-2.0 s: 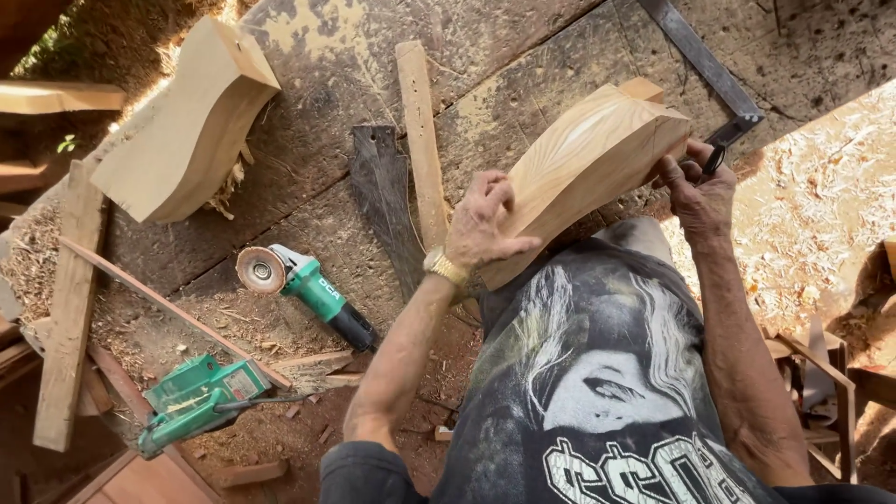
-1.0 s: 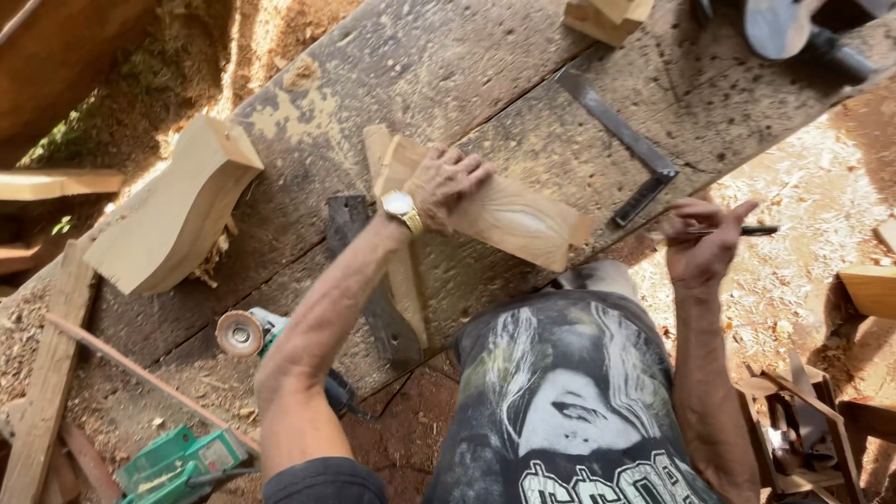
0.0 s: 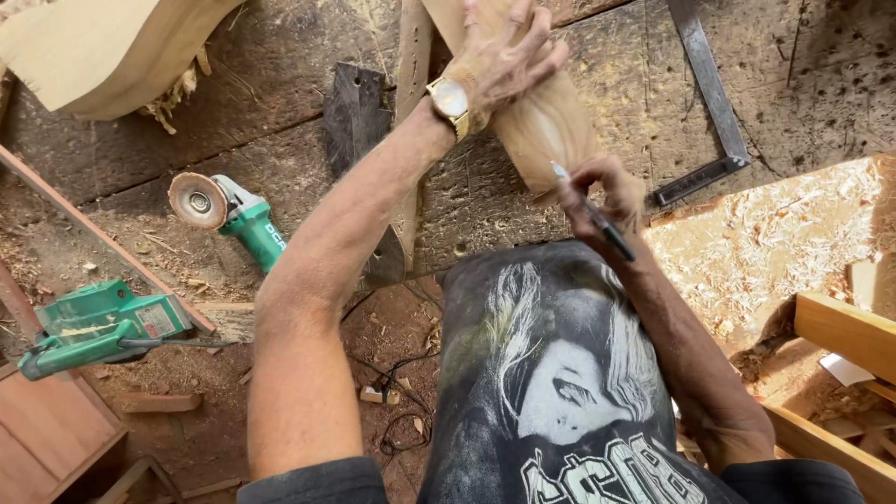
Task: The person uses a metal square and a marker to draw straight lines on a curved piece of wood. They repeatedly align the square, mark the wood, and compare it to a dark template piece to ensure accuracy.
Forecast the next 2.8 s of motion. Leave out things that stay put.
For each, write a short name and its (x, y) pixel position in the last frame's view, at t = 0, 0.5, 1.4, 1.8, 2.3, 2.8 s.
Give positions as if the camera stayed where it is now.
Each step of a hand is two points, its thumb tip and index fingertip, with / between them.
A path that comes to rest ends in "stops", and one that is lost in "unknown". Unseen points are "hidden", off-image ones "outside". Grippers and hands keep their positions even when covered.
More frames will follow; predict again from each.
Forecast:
curved wooden leg with oval grain: (515, 81) (532, 96) stops
black and silver marker pen: (594, 211) (603, 205) (605, 201) (603, 198) (627, 196) (641, 189)
right hand: (565, 177)/(578, 177) (574, 173)/(588, 175) (574, 169)/(590, 176) (573, 169)/(589, 174) (594, 163)/(606, 172) (611, 150)/(626, 160)

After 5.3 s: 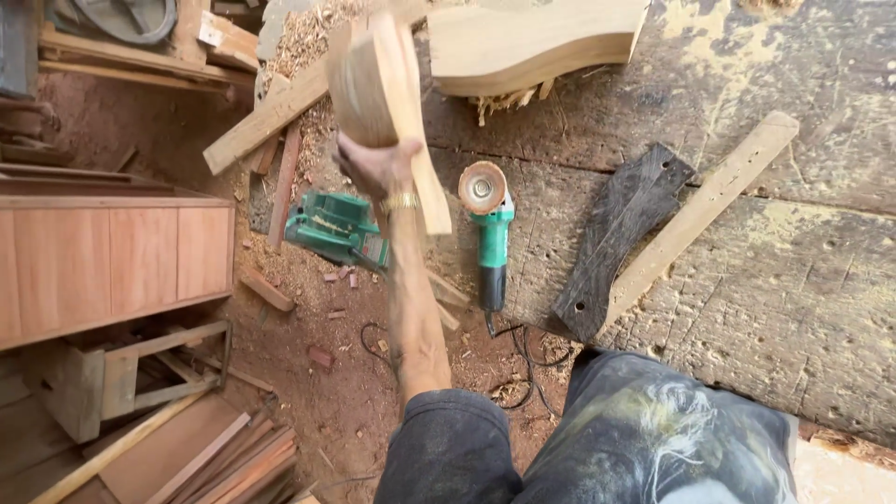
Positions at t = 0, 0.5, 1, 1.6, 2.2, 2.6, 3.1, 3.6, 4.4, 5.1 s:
curved wooden leg with oval grain: (385, 112) (419, 152) (434, 110) stops
pale curved laminated wooden leg: (532, 42) (532, 42) (562, 16) (872, 214) (856, 263) (873, 267) (891, 240) outside outside outside
black and silver marker pen: hidden hidden hidden (877, 331) outside outside outside outside outside outside
left hand: (418, 142)/(339, 126) (452, 108)/(377, 77) (598, 7)/outside outside (827, 217)/(800, 212) (798, 272)/(767, 255) (739, 204)/(818, 126) (767, 393)/(775, 297) outside outside

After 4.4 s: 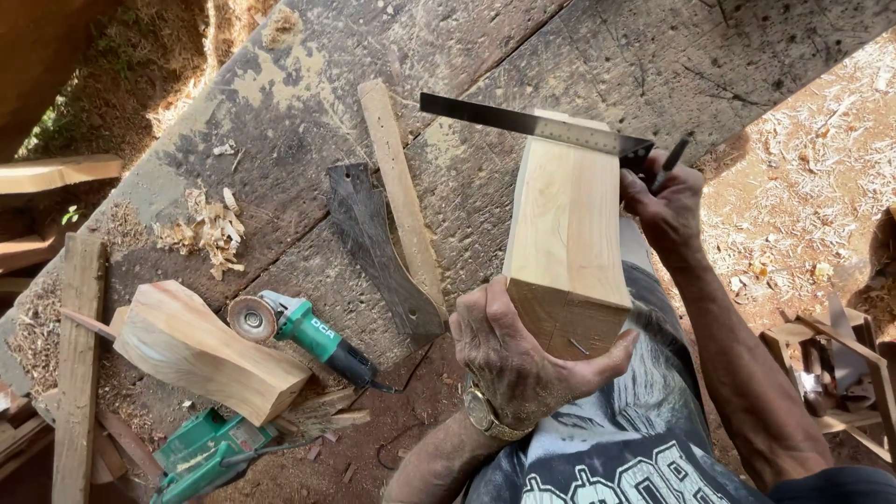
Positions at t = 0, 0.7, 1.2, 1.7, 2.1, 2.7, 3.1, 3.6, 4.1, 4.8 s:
pale curved laminated wooden leg: (567, 231) (566, 236) (571, 234) (614, 125) (598, 97) (495, 122) (500, 133) (509, 160) (497, 155) (514, 158)
black and silver marker pen: (671, 161) (701, 261) (698, 302) (748, 81) (887, 147) (792, 200) (717, 158) (614, 185) (607, 192) (601, 135)
metal try square: (557, 130) (536, 222) (541, 241) (579, 55) (886, 59) (722, 120) (640, 107) (492, 167) (487, 184) (507, 129)
left hand: (625, 339)/(510, 275) (638, 335)/(510, 263) (634, 336)/(505, 265) (579, 204)/(531, 78) (556, 162)/(533, 83) (494, 174)/(451, 141) (526, 224)/(463, 200) (579, 250)/(486, 213) (571, 259)/(478, 227) (580, 260)/(497, 216)
right hand: (616, 170)/(616, 175) (631, 269)/(630, 249) (628, 300)/(630, 272) (680, 105)/(682, 133) (828, 123)/(811, 150) (729, 194)/(735, 215) (666, 158)/(672, 170) (576, 196)/(571, 194) (566, 205)/(562, 207) (570, 153)/(573, 150)

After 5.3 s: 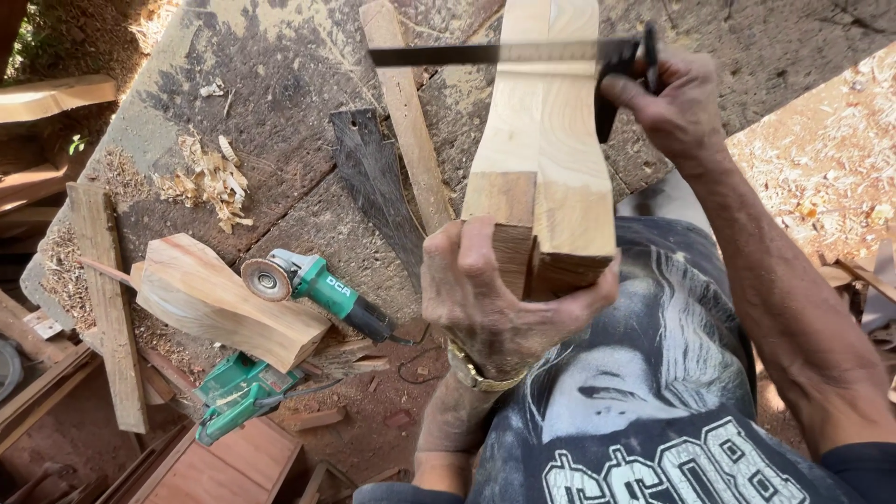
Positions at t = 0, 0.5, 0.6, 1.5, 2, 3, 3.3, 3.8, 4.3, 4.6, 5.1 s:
pale curved laminated wooden leg: (543, 140) (550, 143) (552, 147) (482, 197) (444, 218) (497, 225) (510, 217) (502, 146) stops
black and silver marker pen: (651, 56) (651, 22) (650, 23) (551, 152) (500, 219) (572, 197) (542, 196) (529, 187) (514, 176) (503, 168) (508, 132)
metal try square: (525, 53) (584, 7) (580, 10) outside outside stops
dark curved template: (378, 196) (378, 196) (378, 196) (378, 196) (378, 196) (378, 196) (378, 196) (413, 214) (358, 257) (467, 231) (481, 211)
left hand: (612, 254)/(501, 214) (607, 260)/(504, 208) (609, 257)/(504, 208) (477, 332)/(432, 306) (457, 364)/(438, 329) (571, 267)/(579, 286) (440, 370)/(437, 369) (503, 274)/(438, 262) (416, 336)/(356, 332) (437, 312)/(393, 282) (463, 293)/(392, 264)
right hand: (610, 77)/(620, 81) (607, 37)/(619, 47) (606, 38)/(619, 48) (738, 31)/(752, 33) (495, 249)/(506, 211) (572, 233)/(565, 191) (565, 257)/(546, 174) unknown

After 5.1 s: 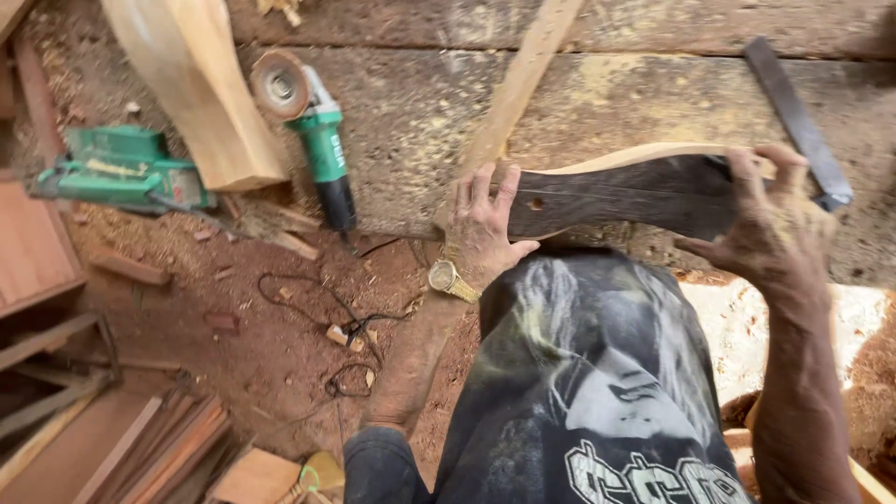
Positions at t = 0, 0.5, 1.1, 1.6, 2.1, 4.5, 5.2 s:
black and silver marker pen: (720, 167) (709, 169) (726, 169) (730, 167) (716, 170) (717, 147) (715, 157)
dark curved template: (623, 199) (651, 205) (653, 200) (667, 193) (630, 189) (637, 186) (622, 192)
left hand: (534, 246)/(513, 165) (567, 214)/(561, 172) (557, 216)/(574, 170) (551, 211)/(574, 194) (513, 217)/(566, 196) (492, 226)/(480, 217) (697, 209)/(706, 136)
right hand: (679, 257)/(729, 156) (700, 240)/(704, 155) (712, 234)/(718, 150) (715, 243)/(732, 157) (705, 241)/(735, 154) (679, 250)/(679, 166) (686, 237)/(732, 148)

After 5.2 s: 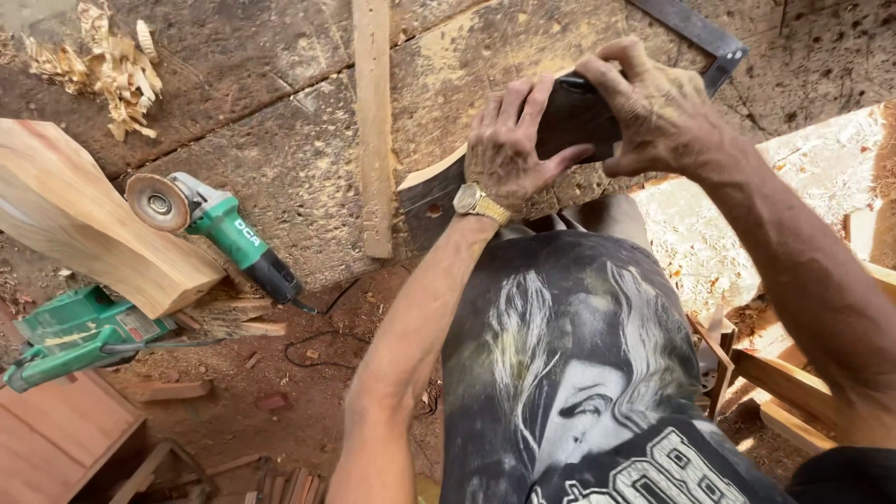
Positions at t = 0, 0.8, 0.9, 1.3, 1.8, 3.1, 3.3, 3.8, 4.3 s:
black and silver marker pen: (574, 84) (681, 70) (666, 87) (657, 84) (656, 73) (657, 166) (655, 170) (653, 165) (792, 123)
dark curved template: (539, 140) (521, 141) stops
left hand: (586, 147)/(545, 77) (566, 168)/(567, 85) (564, 171)/(566, 87) (568, 170)/(568, 87) (571, 165)/(568, 87) (563, 180)/(569, 90) stops
right hand: (601, 171)/(582, 68) (631, 61)/(645, 56) (628, 66)/(645, 66) (621, 62)/(634, 62) (616, 59)/(628, 61) (623, 153)/(635, 144) (621, 156)/(634, 150) (620, 150)/(631, 144) (739, 93)/(749, 92)

